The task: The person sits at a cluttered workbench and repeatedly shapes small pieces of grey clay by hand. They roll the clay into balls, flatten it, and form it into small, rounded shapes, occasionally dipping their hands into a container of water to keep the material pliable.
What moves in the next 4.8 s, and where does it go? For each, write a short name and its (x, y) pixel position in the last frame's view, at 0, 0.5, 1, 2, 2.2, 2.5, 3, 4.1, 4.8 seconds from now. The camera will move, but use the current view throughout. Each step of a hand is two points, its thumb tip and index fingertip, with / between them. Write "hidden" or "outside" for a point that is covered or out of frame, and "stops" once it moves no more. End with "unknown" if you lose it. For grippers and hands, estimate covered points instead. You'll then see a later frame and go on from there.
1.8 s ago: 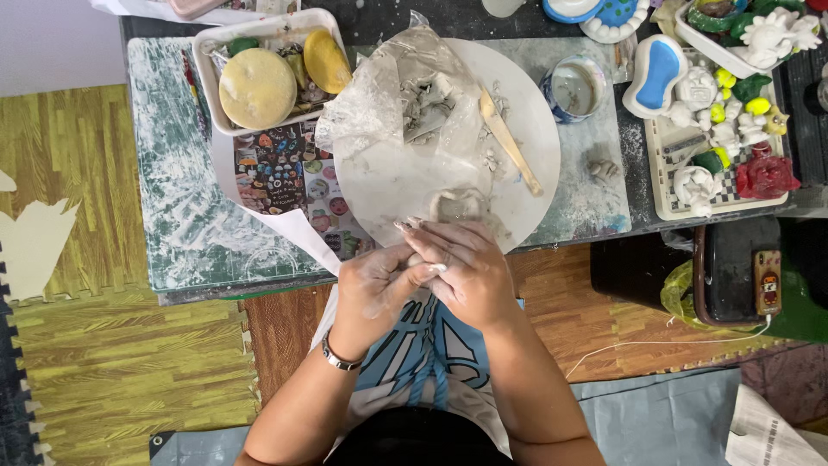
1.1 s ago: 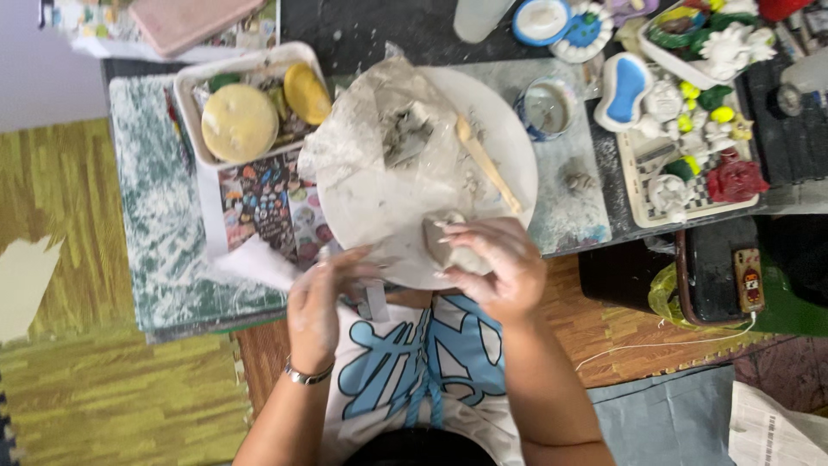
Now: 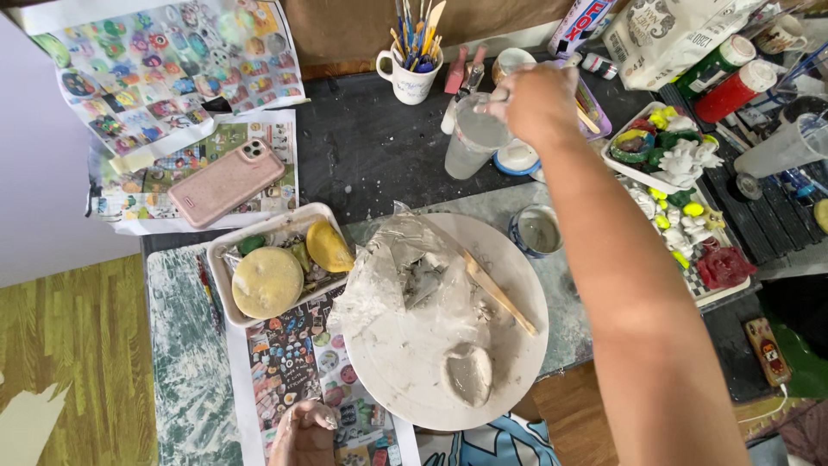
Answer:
small piece of grey clay: (499, 98) (502, 102) (504, 107) hidden hidden hidden hidden outside hidden
left hand: (282, 422)/(311, 401) (285, 414)/(312, 392) (258, 426)/(280, 397) outside/(391, 402) outside/(429, 429) outside/(416, 420) outside outside/(472, 425) outside/(472, 445)
right hand: (485, 115)/(508, 105) (515, 110)/(519, 103) (486, 116)/(498, 105) outside outside outside/(400, 451) outside/(465, 441) outside outside

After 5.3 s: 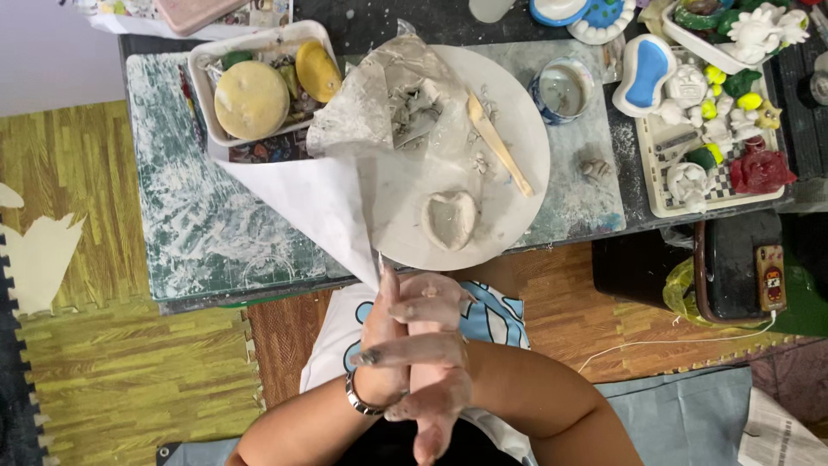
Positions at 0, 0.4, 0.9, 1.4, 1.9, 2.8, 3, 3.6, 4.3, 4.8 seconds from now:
small piece of grey clay: hidden hidden (425, 322) (403, 323) (401, 319) (420, 276) (424, 274) (412, 296) (393, 292) (400, 297)
left hand: (386, 275)/(392, 301) (390, 281)/(445, 300) (355, 244)/(427, 212) (342, 253)/(411, 213) (306, 274)/(384, 224) (203, 259)/(234, 242) (184, 265)/(219, 245) (356, 273)/(370, 264) (379, 296)/(407, 298) (393, 306)/(411, 306)
right hand: (434, 464)/(394, 412) (441, 428)/(403, 381) (480, 298)/(451, 270) (455, 313)/(418, 259) (395, 329)/(384, 297) (411, 282)/(410, 276) (415, 280)/(415, 271) (399, 302)/(407, 304) (403, 294)/(386, 262) (406, 309)/(396, 272)

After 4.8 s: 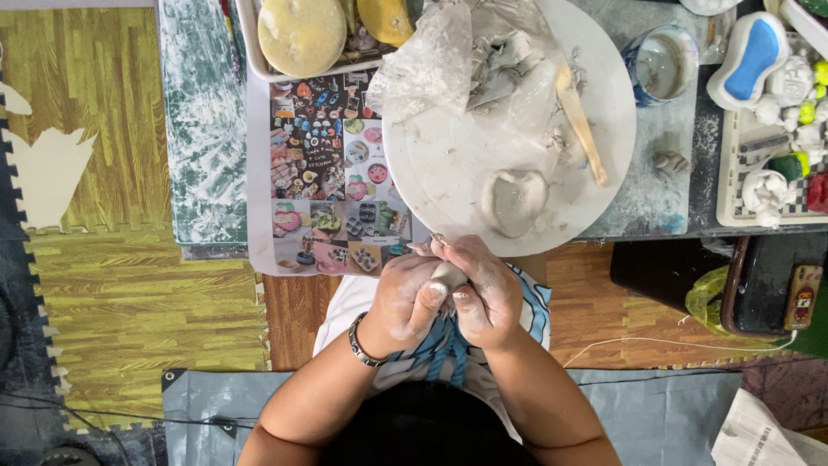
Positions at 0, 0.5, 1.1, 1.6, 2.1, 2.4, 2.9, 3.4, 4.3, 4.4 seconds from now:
small piece of grey clay: (448, 276) (451, 278) (468, 287) (465, 266) (461, 255) (461, 265) stops
left hand: (442, 286)/(454, 285) (436, 288)/(460, 283) (458, 287)/(462, 289) (451, 272)/(449, 290) (444, 250)/(463, 258) (466, 272)/(457, 268) (470, 278)/(452, 274) (458, 290)/(463, 266) (467, 292)/(461, 268) (467, 291)/(461, 269)
right hand: (455, 291)/(447, 248) (445, 306)/(451, 242) (460, 306)/(460, 255) (475, 280)/(455, 240) (481, 257)/(472, 238) (473, 264)/(469, 244) stops

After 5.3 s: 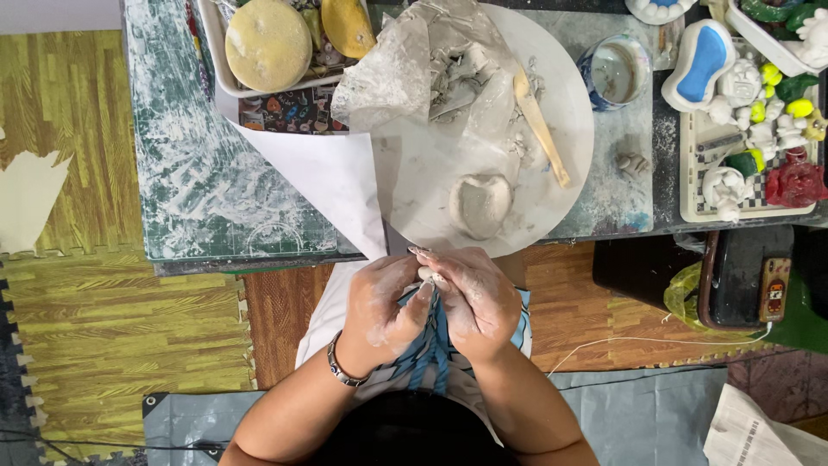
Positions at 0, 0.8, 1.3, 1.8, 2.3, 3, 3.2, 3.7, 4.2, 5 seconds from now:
small piece of grey clay: (428, 273) (442, 274) (447, 288) (443, 284) (442, 296) (460, 369) (461, 402) (430, 346) hidden hidden
left hand: (433, 292)/(432, 272) (429, 289)/(433, 286) (430, 299)/(428, 306) (434, 277)/(436, 273) (442, 288)/(436, 293) (452, 343)/(452, 353) (449, 368)/(452, 372) (365, 293)/(448, 260) (388, 294)/(471, 270) (421, 343)/(525, 318)
right hand: (433, 271)/(433, 252) (454, 275)/(445, 247) (427, 320)/(440, 253) (419, 300)/(430, 251) (419, 310)/(429, 245) (445, 400)/(454, 356) (442, 434)/(457, 400) (430, 364)/(434, 325) (398, 403)/(402, 336) outside/(339, 412)

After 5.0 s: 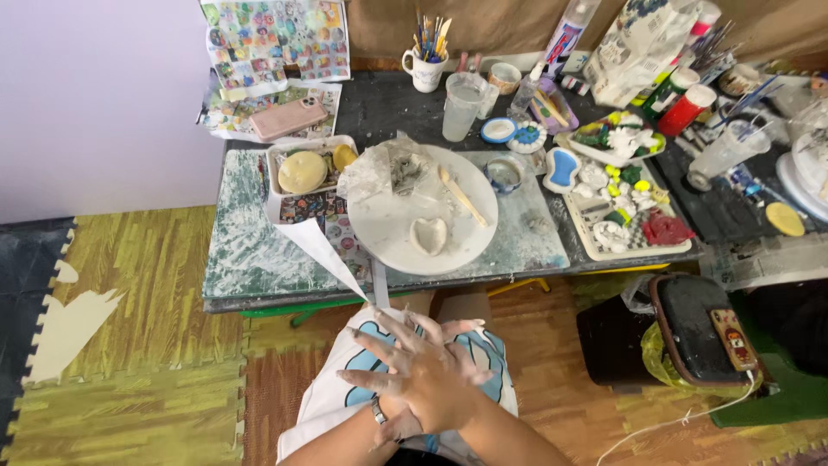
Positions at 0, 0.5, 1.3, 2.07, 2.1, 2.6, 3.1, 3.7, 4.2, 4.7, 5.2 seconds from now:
left hand: (398, 324)/(471, 309) (407, 337)/(453, 322) (383, 293)/(446, 280) (391, 298)/(465, 294) (391, 296)/(463, 292) (344, 301)/(403, 260) (383, 294)/(438, 271) (392, 297)/(435, 273) (418, 313)/(458, 287) (387, 303)/(451, 286) (420, 370)/(431, 291)
right hand: (374, 444)/(338, 372) (391, 464)/(373, 381) (418, 415)/(427, 332) (438, 306)/(469, 288) (434, 302)/(467, 284) (378, 458)/(364, 390) (376, 455)/(377, 395) outside/(367, 410) (402, 363)/(424, 283) (440, 375)/(458, 283) (441, 367)/(454, 278)

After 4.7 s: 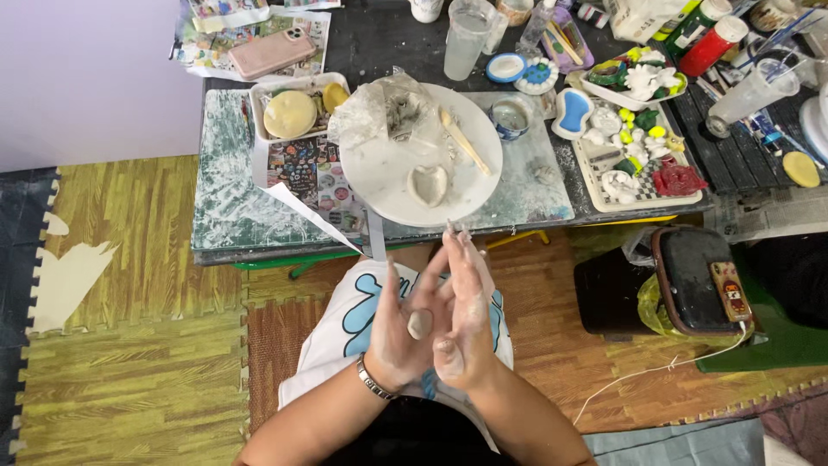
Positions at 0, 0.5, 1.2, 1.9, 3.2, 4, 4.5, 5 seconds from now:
small piece of grey clay: (419, 324) (419, 319) (419, 312) (405, 306) (421, 303) (428, 306) (431, 311) (431, 302)
left hand: (387, 268)/(454, 250) (422, 336)/(433, 254) (389, 254)/(448, 233) (348, 250)/(413, 226) (424, 299)/(429, 301) (423, 300)/(433, 307) (430, 315)/(435, 319) (434, 306)/(436, 315)
right hand: (443, 341)/(462, 245) (445, 333)/(457, 241) (446, 333)/(453, 251) (395, 335)/(395, 280) (413, 316)/(407, 276) (412, 325)/(407, 276) (422, 324)/(415, 290) (425, 320)/(423, 274)

